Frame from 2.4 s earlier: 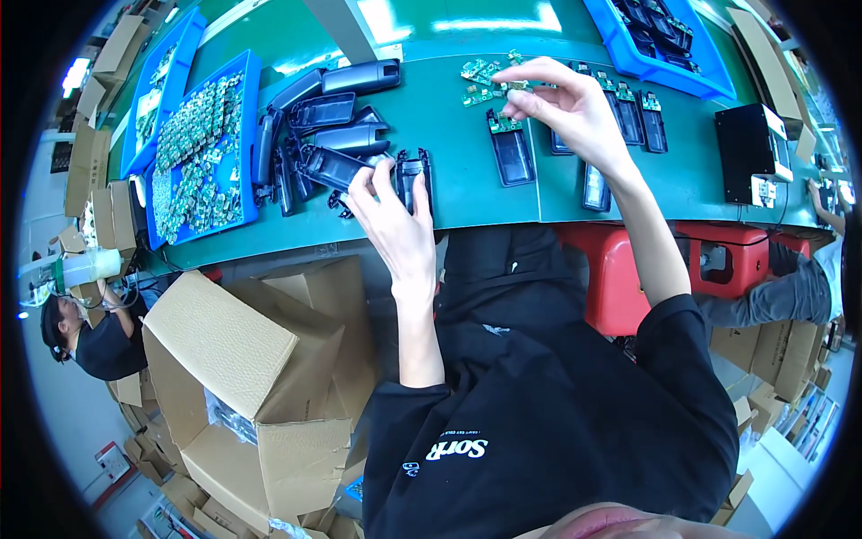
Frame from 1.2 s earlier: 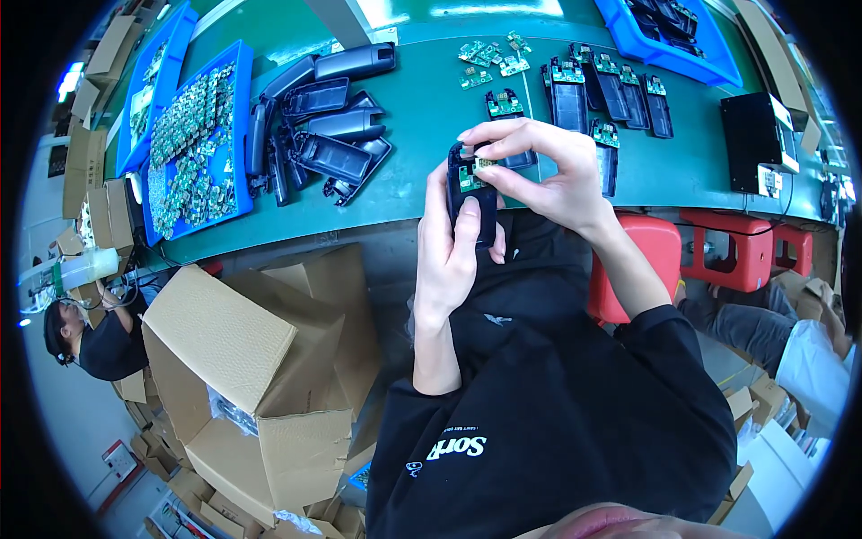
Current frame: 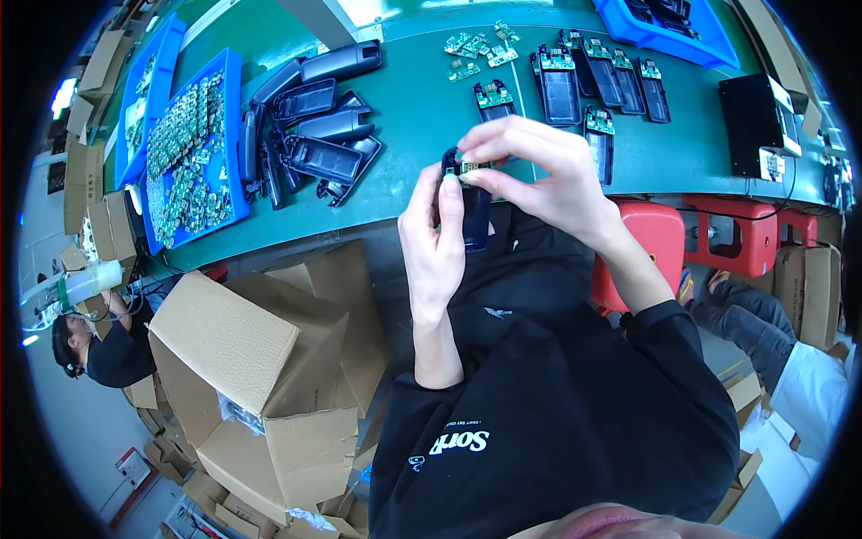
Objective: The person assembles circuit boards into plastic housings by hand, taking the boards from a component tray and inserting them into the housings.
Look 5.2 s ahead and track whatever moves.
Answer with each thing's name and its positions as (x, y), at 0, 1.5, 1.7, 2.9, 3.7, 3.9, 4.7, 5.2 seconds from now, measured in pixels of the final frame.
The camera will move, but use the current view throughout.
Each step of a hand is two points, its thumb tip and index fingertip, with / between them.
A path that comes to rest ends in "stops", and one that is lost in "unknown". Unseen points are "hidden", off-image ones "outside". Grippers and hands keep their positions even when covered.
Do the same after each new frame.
dark plastic housing: (469, 202) (473, 202) (477, 203) (444, 153) (439, 139) stops
dark plastic housing: (325, 159) (325, 159) (325, 159) (325, 159) (340, 170) (406, 198) (453, 160) (453, 165)
small green circuit board: (467, 168) (471, 175) (473, 176) (435, 124) (432, 113) stops
small green circuit board: hidden hidden hidden hidden (472, 45) (467, 47) (487, 142) (511, 155)
left hand: (450, 176)/(468, 165) (450, 174)/(477, 165) (451, 172)/(478, 163) (380, 155)/(364, 152) (307, 166)/(310, 163) (379, 177)/(398, 173) (502, 159)/(462, 133) (498, 164)/(464, 138)
right hand: (481, 177)/(473, 154) (490, 189)/(466, 139) (491, 190)/(467, 140) (469, 182)/(408, 103) (469, 58)/(453, 34) (461, 42)/(450, 22) (489, 148)/(487, 114) (524, 167)/(516, 136)

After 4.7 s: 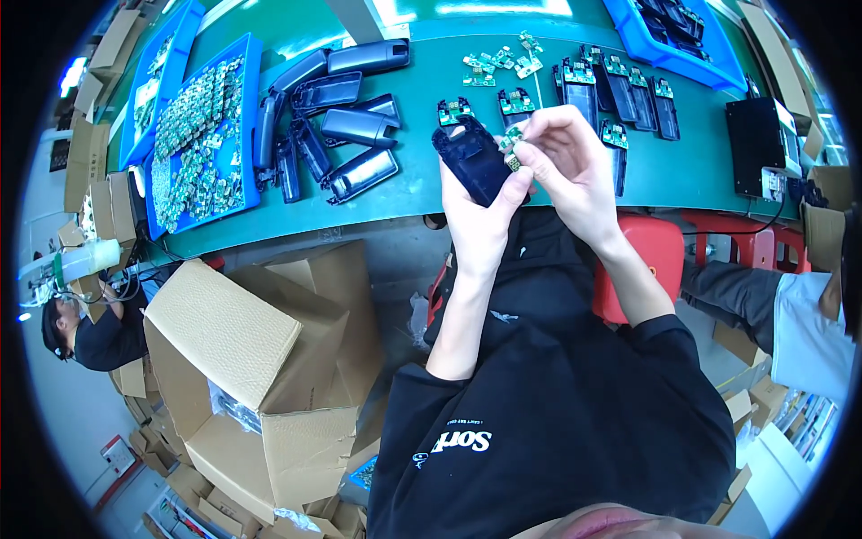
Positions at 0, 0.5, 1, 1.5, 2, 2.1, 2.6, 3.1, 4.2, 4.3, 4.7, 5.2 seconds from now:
dark plastic housing: (474, 162) (476, 167) (486, 184) (527, 199) (532, 200) (531, 199) (528, 197) (526, 200) (527, 208) (532, 207) (544, 210) (544, 199)
small green circuit board: (512, 147) (535, 160) (537, 188) (532, 172) (530, 170) (530, 168) (534, 172) (531, 174) (521, 181) (525, 180) (537, 181) (539, 168)
left hand: (523, 164)/(485, 137) (519, 168)/(487, 141) (509, 188)/(494, 146) (527, 188)/(527, 150) (525, 181)/(532, 154) (520, 178)/(529, 156) (522, 177)/(530, 167) (518, 185)/(517, 177) (498, 177)/(529, 180) (501, 176)/(534, 179) (512, 178)/(535, 171) (497, 177)/(547, 177)
right hand: (513, 153)/(513, 120) (545, 173)/(539, 143) (549, 198)/(544, 179) (540, 173)/(546, 152) (537, 175)/(542, 157) (539, 175)/(544, 157) (544, 184)/(551, 170) (541, 186)/(543, 162) (544, 192)/(524, 141) (543, 196)/(519, 147) (553, 198)/(530, 146) (548, 190)/(531, 130)

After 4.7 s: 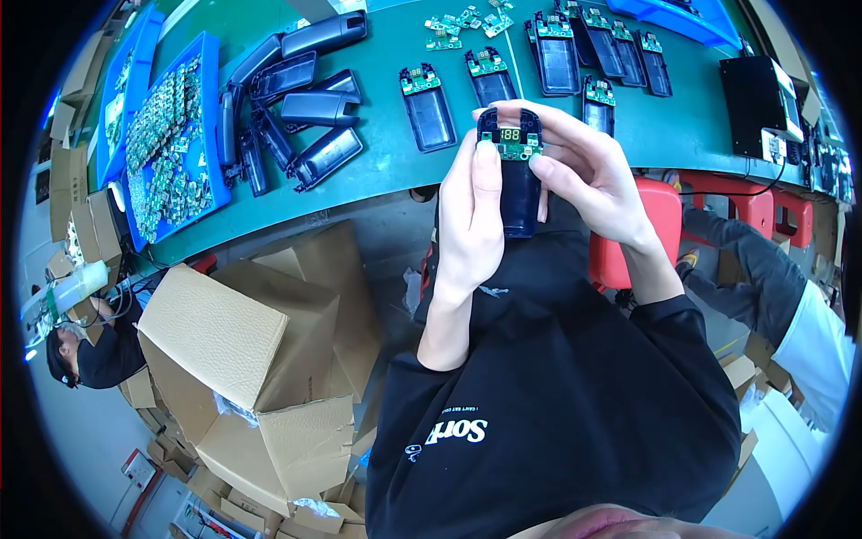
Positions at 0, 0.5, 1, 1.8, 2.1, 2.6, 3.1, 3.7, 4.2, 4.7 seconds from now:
dark plastic housing: (515, 175) (514, 163) (466, 133) (453, 96) stops
dark plastic housing: (326, 158) (326, 158) (326, 158) (342, 180) (344, 180) (361, 179) (454, 133) (473, 144) (493, 169) (494, 167)
small green circuit board: (510, 143) (512, 128) (462, 99) (451, 72) stops
small green circuit board: hidden hidden hidden hidden (480, 21) (455, 68) (505, 127) (498, 120) (492, 138) (489, 137)
left hand: (481, 142)/(511, 133) (465, 142)/(525, 138) (436, 147)/(431, 122) (341, 170)/(307, 166) (330, 179)/(289, 177) (364, 162)/(328, 142) (495, 126)/(444, 86) (488, 143)/(460, 104) (484, 148)/(489, 116) (473, 137)/(496, 114)
right hand: (532, 161)/(502, 105) (525, 153)/(504, 88) (501, 185)/(444, 81) (481, 38)/outside (475, 21)/(458, 1) (468, 53)/(437, 55) (512, 106)/(489, 113) (520, 129)/(511, 106) (512, 145)/(505, 123) (515, 153)/(483, 109)

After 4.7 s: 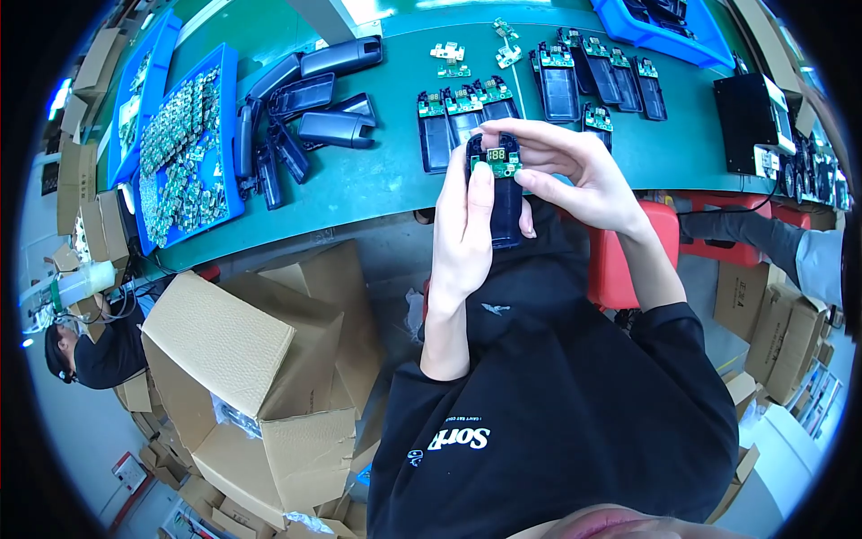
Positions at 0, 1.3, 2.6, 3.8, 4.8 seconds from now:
dark plastic housing: (500, 191) (531, 122) (523, 123) stops
dark plastic housing: (337, 129) (337, 129) (330, 127) (333, 123) (464, 171)
small green circuit board: (496, 163) (522, 93) stops
small green circuit board: hidden hidden hidden (398, 65) (471, 142)
left hand: (482, 163)/(503, 142) (470, 162)/(449, 129) (361, 148)/(316, 140) (340, 143)/(348, 104) (461, 144)/(469, 117)
right hand: (519, 178)/(491, 137) (536, 166)/(507, 69) (500, 35)/(496, 4) (410, 60)/(402, 53) (491, 144)/(483, 119)

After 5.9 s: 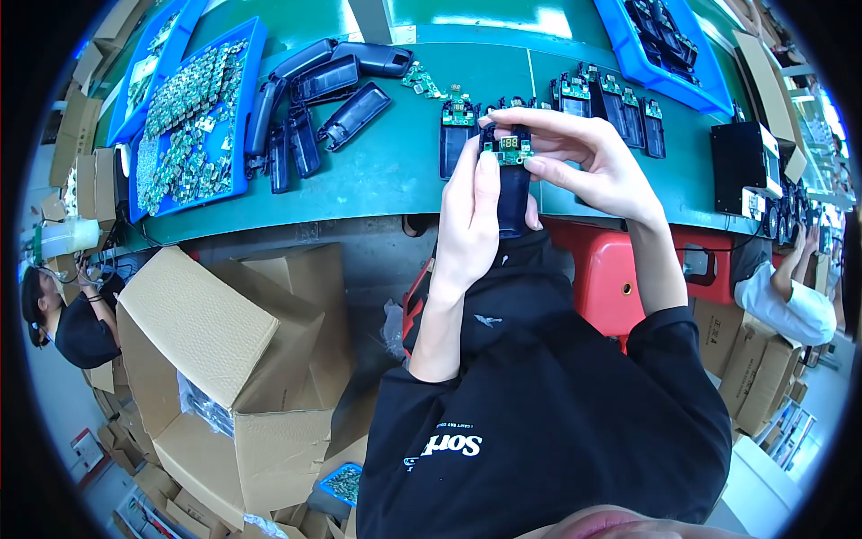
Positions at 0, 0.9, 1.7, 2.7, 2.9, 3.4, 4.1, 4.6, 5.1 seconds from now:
dark plastic housing: (508, 182) (514, 170) (523, 58) stops
dark plastic housing: (356, 116) (356, 116) (383, 124) (335, 135) (345, 136) (350, 141) stops
dark plastic housing: (304, 141) (304, 141) (304, 141) (379, 159) (393, 170) (460, 184) (471, 191) (474, 187) (482, 180)
small green circuit board: (509, 151) (500, 134) (515, 36) stops
small green circuit board: (457, 96) (457, 96) (457, 96) (441, 75) (434, 106) (459, 163) (466, 158) (471, 156) (482, 154)
left hand: (489, 154)/(517, 143) (491, 135)/(521, 126) (390, 141)/(376, 135) (369, 160)/(342, 141) (374, 156)/(355, 139) (451, 173)/(453, 145) (455, 168)/(455, 148) (453, 169)/(453, 146) (455, 158)/(463, 138)
right hand: (531, 172)/(500, 124) (514, 200)/(478, 102) (520, 87)/(491, 15) (454, 70)/(455, 57) (450, 106)/(444, 89) (475, 163)/(467, 146) (483, 158)/(477, 141) (480, 170)/(479, 153) (500, 172)/(473, 121)

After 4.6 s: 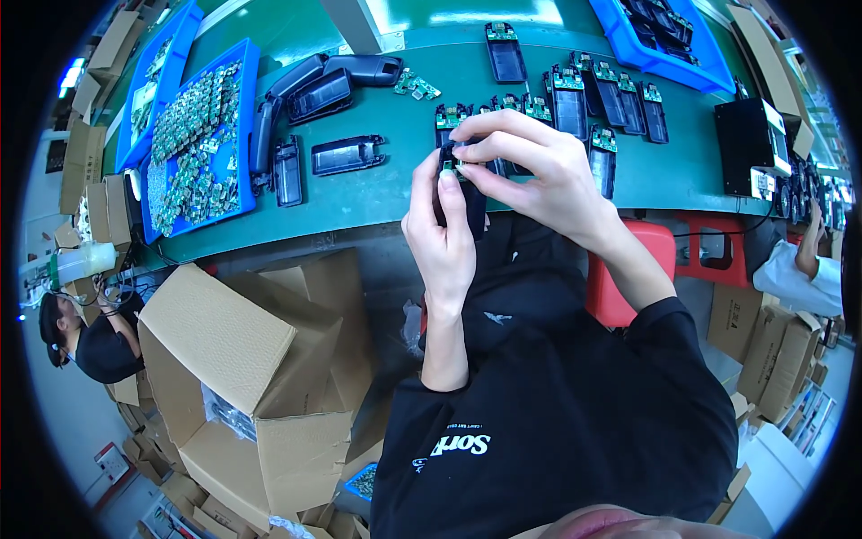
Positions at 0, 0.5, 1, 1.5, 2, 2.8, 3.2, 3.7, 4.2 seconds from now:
dark plastic housing: (347, 155) (347, 155) (347, 155) (347, 155) (349, 151) (338, 191) (406, 183) (480, 181) (496, 187)
dark plastic housing: (465, 193) (467, 188) (471, 176) (542, 34) stops
small green circuit board: (457, 163) (465, 162) (463, 143) (539, 1) (543, 17) stops
small green circuit board: (424, 89) (424, 89) (424, 89) (424, 89) (424, 89) (405, 93) (461, 130) (496, 156) (484, 161)
left hand: (447, 175)/(446, 151) (446, 165)/(455, 143) (433, 162)/(459, 136) (405, 158)/(390, 134) (367, 174)/(344, 154) (371, 185)/(352, 178) (406, 169)/(408, 154) (471, 167)/(469, 134) (494, 178)/(492, 146)
right hand: (472, 173)/(469, 158) (492, 174)/(460, 127) (490, 182)/(465, 101) (538, 77)/outside (543, 56)/outside (417, 96)/(417, 79) (465, 140)/(440, 114) (511, 158)/(500, 134) (500, 162)/(498, 143)

